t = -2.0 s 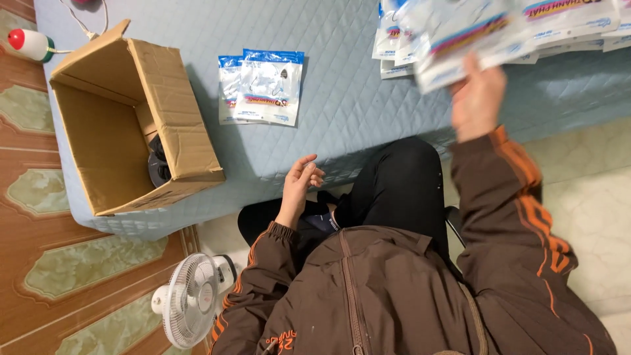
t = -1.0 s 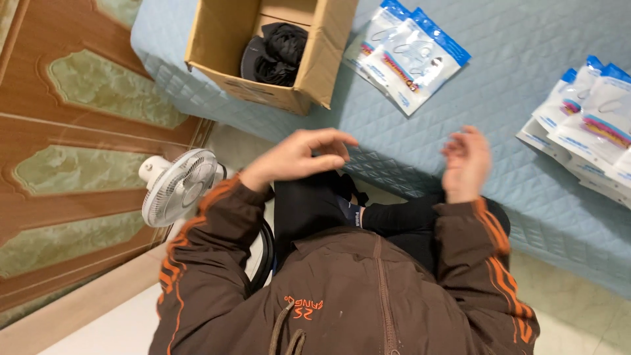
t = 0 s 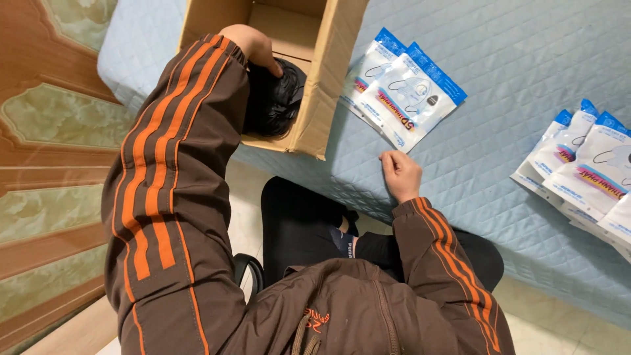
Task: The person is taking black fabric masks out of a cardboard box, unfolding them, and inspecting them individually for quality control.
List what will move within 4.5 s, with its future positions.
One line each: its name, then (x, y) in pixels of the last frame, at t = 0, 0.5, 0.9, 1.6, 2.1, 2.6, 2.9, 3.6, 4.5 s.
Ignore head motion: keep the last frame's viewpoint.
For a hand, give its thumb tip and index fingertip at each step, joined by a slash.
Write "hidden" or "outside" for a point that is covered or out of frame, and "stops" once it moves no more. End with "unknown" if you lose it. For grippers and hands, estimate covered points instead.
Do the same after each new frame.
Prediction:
bundle of black fabric masks: (276, 91) (272, 93) (272, 92) (273, 84) (309, 142) (371, 241) (393, 259) (390, 248) (391, 231)
left hand: (278, 75)/(257, 63) (276, 83)/(258, 68) (278, 81)/(267, 66) (281, 68)/(276, 45) unknown
right hand: (386, 155)/(383, 158) (384, 154)/(382, 158) (384, 154)/(382, 158) (386, 156)/(385, 159) (390, 157)/(386, 158) (401, 229)/(391, 199) (420, 238)/(414, 217) (415, 238)/(412, 222) (411, 221)/(409, 200)

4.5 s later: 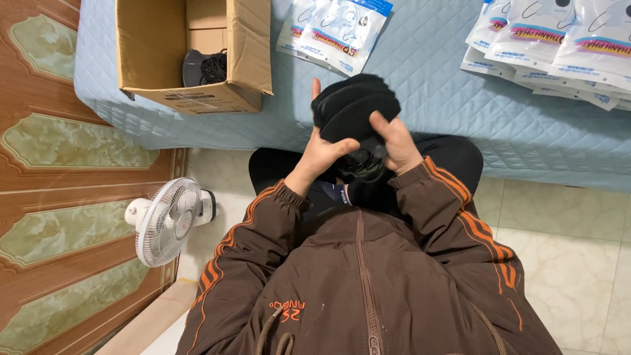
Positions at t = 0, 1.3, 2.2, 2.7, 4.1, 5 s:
bundle of black fabric masks: (355, 116) (366, 128) (421, 99) (430, 85) (421, 87) (443, 76)
black fabric mask: hidden hidden hidden hidden (433, 74) (389, 86)
left hand: (364, 146)/(311, 80) (363, 130)/(373, 107) (379, 104)/(382, 79) (412, 97)/(401, 70) (388, 83)/(389, 79) (355, 92)/(356, 82)
right hand: (377, 115)/(372, 102) (416, 113)/(377, 137) (445, 98)/(422, 96) (446, 87)/(426, 82) (424, 100)/(424, 80) (449, 97)/(447, 71)

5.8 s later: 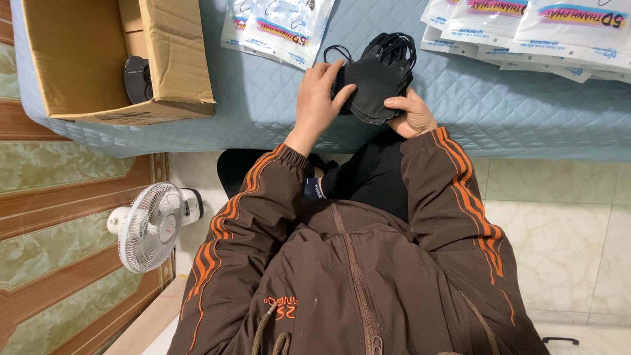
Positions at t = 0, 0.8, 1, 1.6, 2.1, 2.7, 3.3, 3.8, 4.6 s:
bundle of black fabric masks: (380, 81) (380, 78) (382, 78) (383, 75) (384, 69) (382, 74) (405, 65) (417, 56) (403, 60)
black fabric mask: hidden hidden hidden (366, 80) (370, 75) (365, 77) (351, 49) (337, 83) (337, 90)
left hand: (351, 87)/(341, 62) (344, 85)/(342, 73) (344, 79)/(344, 78) (328, 74)/(324, 62) (341, 89)/(343, 85) (342, 80)/(335, 80) (319, 62)/(317, 62) (312, 84)/(309, 77) (278, 47)/(286, 64)
right hand: (388, 104)/(382, 79) (388, 99)/(384, 76) (386, 95)/(388, 70) (391, 95)/(396, 66) (394, 93)/(400, 65) (386, 101)/(393, 68) (403, 92)/(405, 66) (416, 83)/(427, 60) (409, 88)/(411, 62)

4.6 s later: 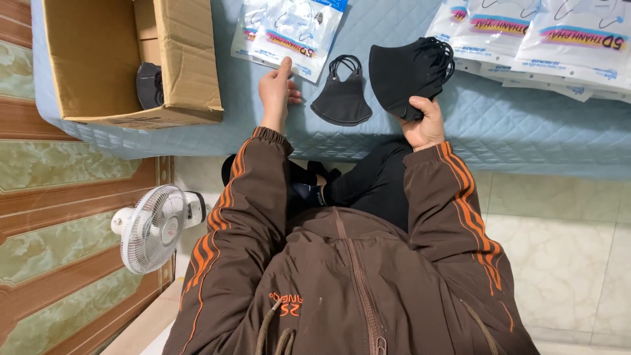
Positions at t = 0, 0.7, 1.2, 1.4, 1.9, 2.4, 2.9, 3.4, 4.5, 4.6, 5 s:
bundle of black fabric masks: (407, 75) (403, 75) (399, 81) (396, 85) (390, 88) (414, 79) (399, 87) (376, 102) (381, 94) stops
stack of empty white and blue pouches: (286, 34) (266, 31) (264, 27) (256, 26) (256, 38) stops
black fabric mask: hidden hidden hidden hidden (380, 93) (346, 97) (344, 103) (335, 100) stops
left hand: (286, 59)/(293, 75) (267, 62)/(275, 72) (330, 61)/(313, 36) (319, 53)/(307, 39) (346, 87)/(343, 83) (317, 93)/(316, 87) (326, 105)/(318, 92) (346, 126)/(333, 83) (354, 108)/(348, 83) (356, 108)/(351, 86) (341, 106)/(343, 96)
right hand: (412, 101)/(415, 77) (410, 103)/(414, 76) (404, 108)/(407, 82) (402, 110)/(403, 84) (395, 112)/(396, 85) (412, 101)/(423, 74) (400, 110)/(404, 82) (381, 120)/(386, 87) (386, 116)/(389, 86) stops

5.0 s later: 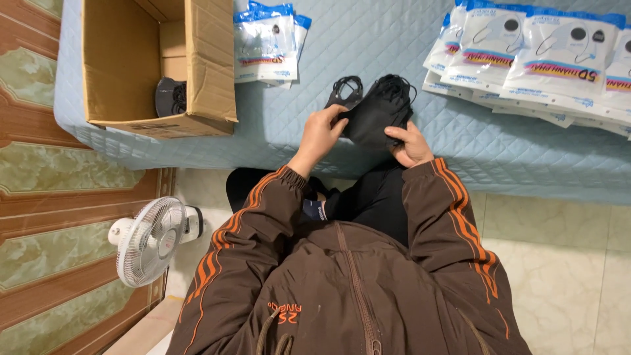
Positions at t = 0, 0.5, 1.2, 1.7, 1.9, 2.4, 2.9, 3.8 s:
bundle of black fabric masks: (381, 112) (410, 101) (399, 102) (388, 106) (388, 105) (387, 107) (410, 96) (389, 108)
black fabric mask: (368, 117) (342, 82) (344, 107) (347, 102) (347, 102) (347, 102) (347, 102) hidden
black fabric mask: hidden hidden hidden hidden hidden (378, 104) (362, 71) (360, 102)
left hand: (345, 119)/(347, 110) (320, 92)/(318, 80) (326, 117)/(324, 104) (327, 108)/(321, 94) (330, 110)/(326, 96) (353, 115)/(349, 100) (325, 87)/(325, 80) (332, 117)/(320, 95)
right hand: (385, 130)/(389, 104) (414, 124)/(411, 101) (408, 126)/(407, 101) (398, 129)/(396, 106) (397, 130)/(396, 106) (393, 130)/(393, 108) (410, 117)/(410, 101) (395, 128)/(398, 106)

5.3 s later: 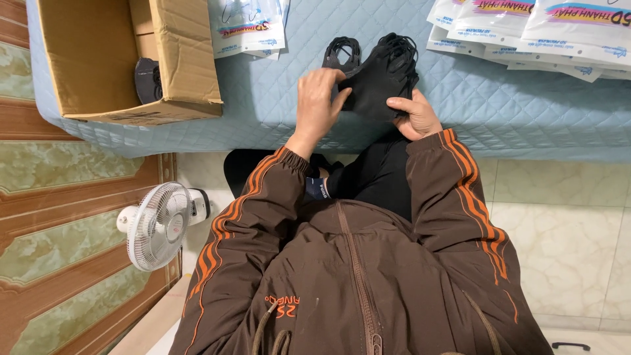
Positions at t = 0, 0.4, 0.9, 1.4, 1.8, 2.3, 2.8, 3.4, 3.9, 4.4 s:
bundle of black fabric masks: (383, 79) (396, 75) (407, 67) (392, 73) (384, 76) (384, 78) (406, 65) (403, 68) (396, 69) (388, 75)
black fabric mask: (370, 85) (361, 78) (336, 83) (334, 85) (336, 83) (336, 83) (336, 83) hidden hidden hidden
black fabric mask: hidden hidden hidden hidden hidden (370, 84) (344, 58) (339, 82) stops
left hand: (348, 91)/(343, 77) (332, 80)/(333, 72) (312, 89)/(310, 80) (318, 92)/(310, 79) (342, 85)/(338, 65) (348, 92)/(347, 77) (320, 75)/(316, 61) (319, 95)/(315, 76) (319, 91)/(307, 74) (351, 87)/(343, 65)
right hand: (390, 104)/(389, 76) (388, 104)/(390, 82) (407, 90)/(413, 70) (397, 98)/(400, 76) (391, 103)/(389, 75) (386, 103)/(391, 77) (397, 92)/(403, 73) (402, 90)/(411, 72) (402, 93)/(406, 77) (393, 103)/(388, 78)

